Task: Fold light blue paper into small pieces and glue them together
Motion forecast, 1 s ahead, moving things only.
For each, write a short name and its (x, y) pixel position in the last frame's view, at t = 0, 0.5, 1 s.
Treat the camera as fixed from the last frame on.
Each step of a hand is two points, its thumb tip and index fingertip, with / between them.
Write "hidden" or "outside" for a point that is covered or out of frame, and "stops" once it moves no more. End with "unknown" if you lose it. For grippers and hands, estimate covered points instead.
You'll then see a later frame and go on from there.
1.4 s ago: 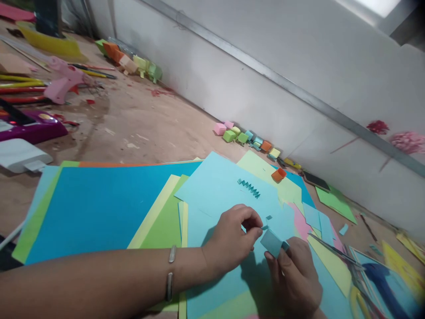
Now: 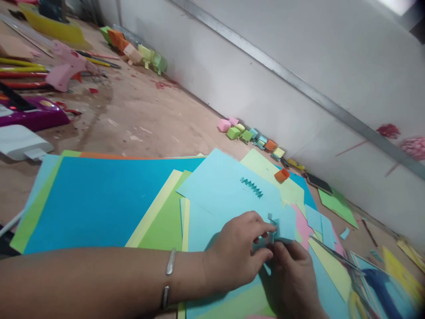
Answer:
left hand: (266, 252)/(276, 233) (269, 243)/(273, 241) (269, 246)/(274, 243)
right hand: (272, 241)/(271, 244) (275, 243)/(274, 251) (274, 243)/(275, 255)

